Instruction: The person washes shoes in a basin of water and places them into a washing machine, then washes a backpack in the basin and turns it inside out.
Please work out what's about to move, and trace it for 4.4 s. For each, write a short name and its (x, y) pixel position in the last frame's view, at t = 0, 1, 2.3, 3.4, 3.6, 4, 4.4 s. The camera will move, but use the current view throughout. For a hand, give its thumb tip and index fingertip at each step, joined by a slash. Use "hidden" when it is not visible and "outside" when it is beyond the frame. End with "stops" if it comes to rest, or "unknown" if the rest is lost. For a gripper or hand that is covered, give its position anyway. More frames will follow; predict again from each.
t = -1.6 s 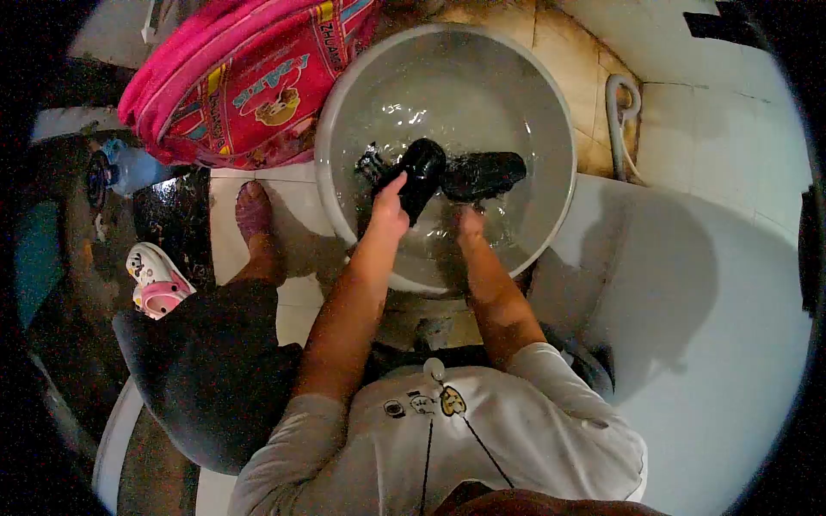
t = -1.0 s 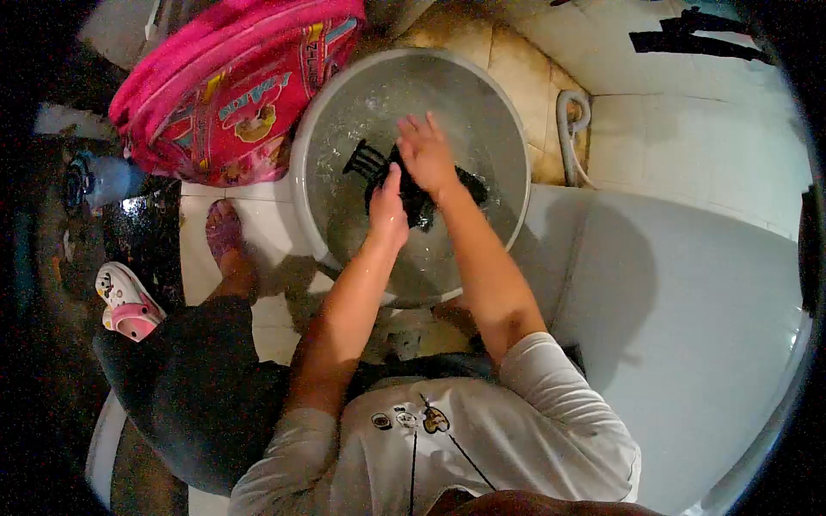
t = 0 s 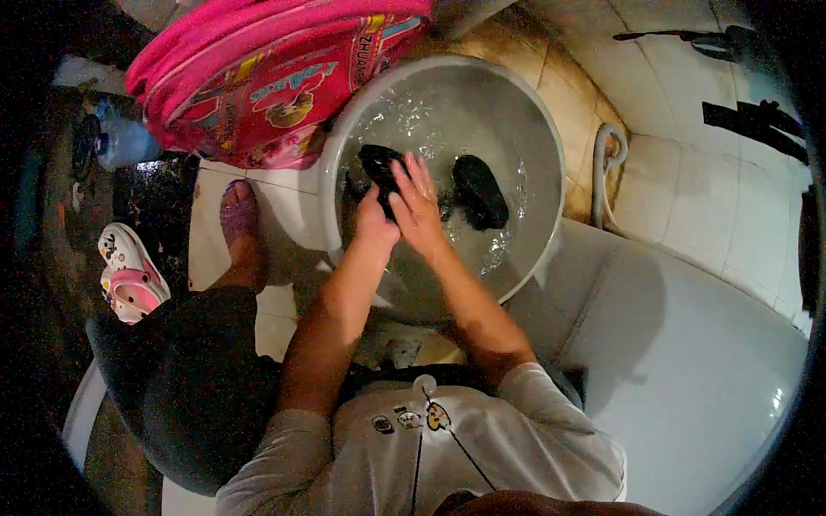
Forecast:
small black shoe: (383, 174) (395, 177) (396, 187) (394, 198) (384, 192) (411, 193) (438, 239)
left hand: (374, 179)/(389, 168) (366, 173)/(385, 161) (389, 165)/(403, 179) (376, 175)/(398, 179) (391, 175)/(384, 188) (422, 195)/(423, 181) (446, 213)/(428, 209)
right hand: (398, 188)/(397, 160) (442, 187)/(426, 194) (426, 196)/(407, 190) (462, 184)/(447, 199) (461, 214)/(451, 217) (396, 200)/(391, 177) (397, 179)/(409, 182)

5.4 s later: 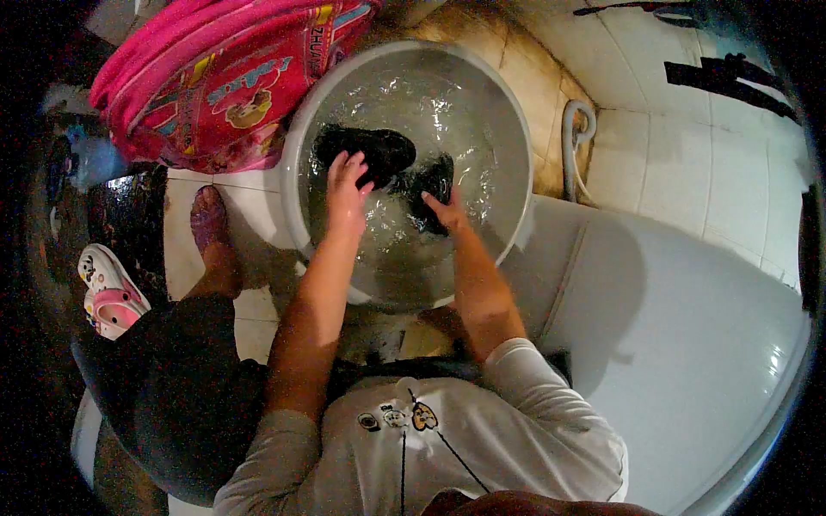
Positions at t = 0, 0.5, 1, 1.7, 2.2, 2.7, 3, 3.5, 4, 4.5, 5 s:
small black shoe: (368, 152) (405, 164) (405, 164) (405, 164) (405, 164) (405, 164) (405, 164) (405, 164) (432, 190) (447, 205) (456, 214)
small black shoe: (430, 193) (422, 206) (392, 203) (353, 182) (337, 176) (340, 184) (352, 192) (341, 188) (362, 203) (367, 238) (374, 207)
left hand: (353, 158)/(346, 151) (402, 219)/(400, 219) (395, 196)/(405, 189) (351, 175)/(370, 163) (338, 171)/(356, 159) (325, 173)/(345, 159) (341, 171)/(357, 165) (345, 173)/(359, 160) (381, 181)/(399, 186) (370, 173)/(393, 180) (375, 199)/(362, 176)
right hand: (425, 196)/(447, 170) (432, 211)/(428, 210) (445, 192)/(425, 185) (362, 200)/(357, 171) (358, 213)/(361, 176) (415, 211)/(397, 211) (434, 210)/(424, 209) (413, 196)/(394, 186) (409, 123)/(385, 132) (439, 168)/(415, 150) (418, 231)/(420, 187)

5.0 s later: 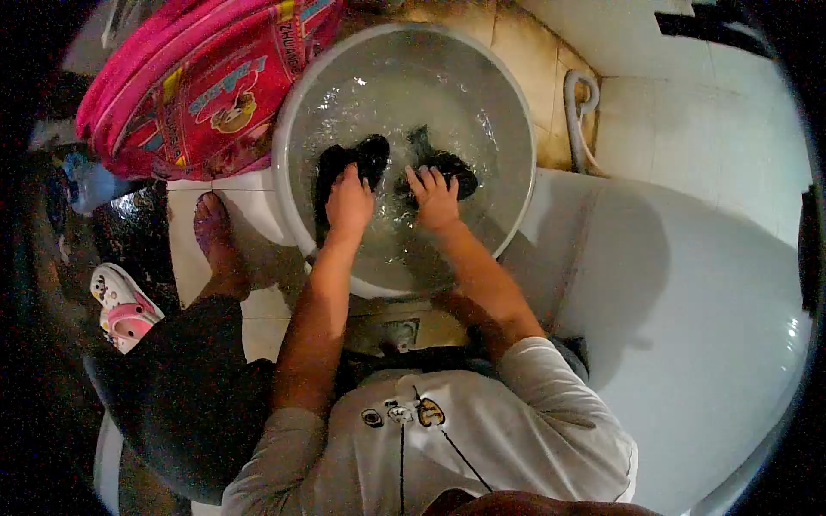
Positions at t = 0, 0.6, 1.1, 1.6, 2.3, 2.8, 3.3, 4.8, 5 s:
small black shoe: (443, 178) (463, 178) (469, 165) (452, 207) (451, 167) (525, 191) (625, 216) (439, 182) (440, 203)
small black shoe: (352, 172) (361, 170) (359, 151) (357, 167) (358, 143) (405, 144) (500, 112) (379, 178) (353, 189)
left hand: (365, 179)/(351, 160) (366, 186)/(355, 176) (349, 127)/(325, 115) (358, 186)/(380, 156) (367, 162)/(359, 117) (418, 143)/(395, 110) (515, 151)/(499, 21) (390, 195)/(370, 149) (363, 193)/(358, 147)
right hand: (414, 207)/(409, 163) (414, 176)/(435, 147) (451, 150)/(464, 147) (407, 204)/(423, 166) (406, 167)/(431, 153) (495, 157)/(471, 138) (548, 163)/(593, 101) (395, 192)/(418, 164) (400, 189)/(423, 158)

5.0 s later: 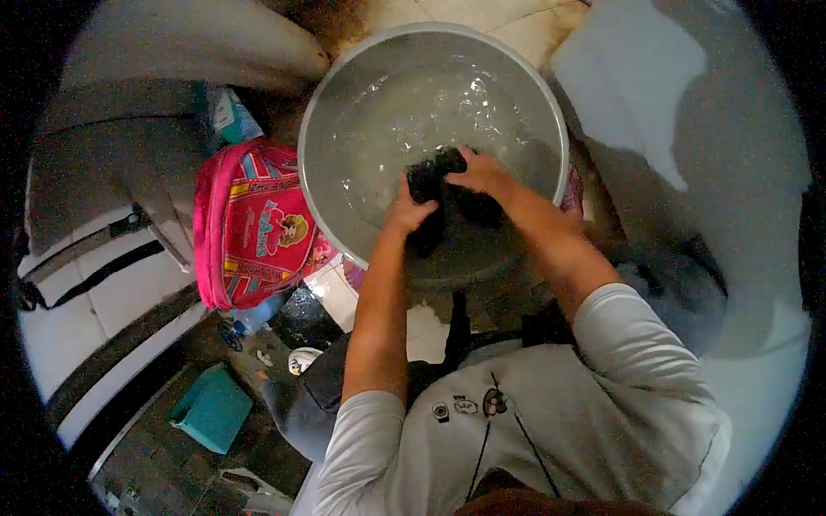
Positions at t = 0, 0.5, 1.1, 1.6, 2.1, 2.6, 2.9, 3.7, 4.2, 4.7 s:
small black shoe: (469, 187) (463, 178) (459, 172) (454, 173) (463, 177) (468, 174) (462, 175) (467, 167) (457, 164) (470, 178)
small black shoe: (423, 204) (416, 197) (418, 180) (408, 189) (417, 191) (429, 192) (411, 190) (423, 176) (412, 185) (422, 192)
left hand: (432, 202)/(403, 169) (443, 209)/(394, 184) (440, 194)/(396, 169) (434, 199)/(386, 167) (448, 204)/(419, 173) (437, 193)/(403, 160) (439, 198)/(385, 163) (455, 189)/(415, 157) (432, 192)/(388, 157) (447, 210)/(418, 174)
right hand: (449, 184)/(453, 139) (453, 195)/(458, 146) (454, 184)/(448, 136) (446, 188)/(454, 134) (455, 191)/(464, 147) (453, 178)/(460, 127) (451, 193)/(462, 130) (462, 186)/(468, 141) (440, 166)/(472, 113) (476, 200)/(473, 154)

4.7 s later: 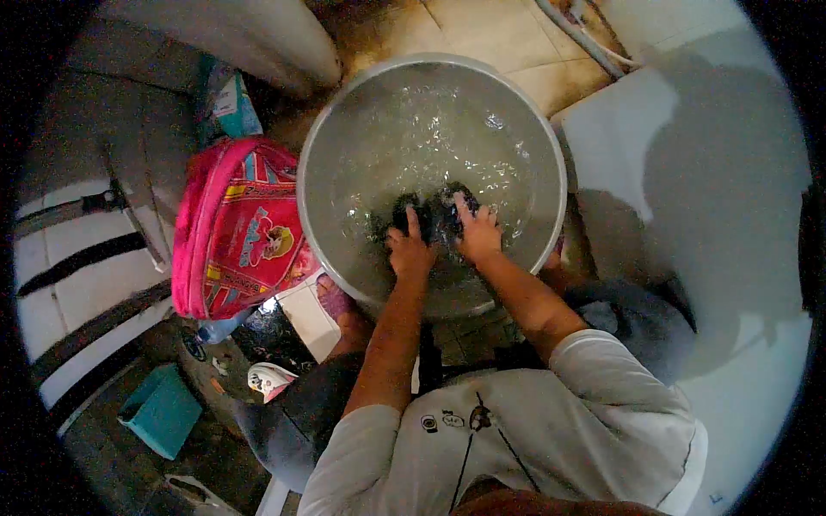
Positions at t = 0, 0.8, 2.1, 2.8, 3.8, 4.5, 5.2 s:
small black shoe: (457, 215) (456, 174) (489, 201) (470, 248) (501, 264) (514, 154) (471, 197)
small black shoe: (409, 223) (401, 206) (386, 218) (396, 261) (424, 302) (358, 239) (392, 268)
left hand: (430, 243)/(408, 205) (414, 217)/(370, 173) (418, 228)/(300, 167) (412, 265)/(303, 186) (403, 298)/(417, 219) (340, 228)/(289, 163) (361, 265)/(358, 197)
right hand: (459, 236)/(463, 193) (452, 188)/(471, 131) (489, 242)/(492, 122) (470, 307)/(466, 151) (498, 304)/(465, 162) (495, 150)/(531, 77) (503, 104)/(427, 131)

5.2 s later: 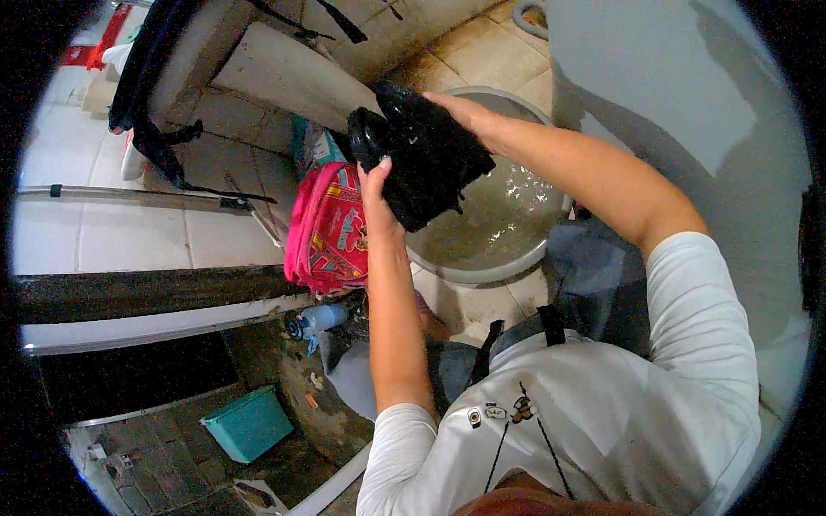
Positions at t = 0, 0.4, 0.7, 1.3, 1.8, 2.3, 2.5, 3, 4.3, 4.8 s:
small black shoe: (436, 135) (446, 146) (446, 142) (446, 137) (444, 145) (435, 125) (442, 105) (432, 109) (423, 133) (399, 131)
small black shoe: (403, 172) (415, 176) (418, 173) (418, 172) (415, 177) (406, 171) (396, 168) (392, 170) (375, 169) (363, 168)
left hand: (382, 160)/(384, 145) (398, 165)/(400, 152) (398, 162)/(405, 153) (400, 162)/(407, 150) (396, 151)/(405, 147) (402, 150)/(372, 151) (399, 152)/(353, 154) (392, 151)/(349, 152) (344, 167)/(363, 130) (329, 174)/(343, 133)
right hand: (424, 89)/(408, 113) (423, 99)/(402, 127) (430, 108)/(411, 116) (432, 130)/(416, 115) (434, 99)/(433, 114) (430, 135)/(435, 97) (446, 123)/(458, 78) (438, 128)/(449, 77) (432, 97)/(415, 100) (418, 107)/(402, 83)

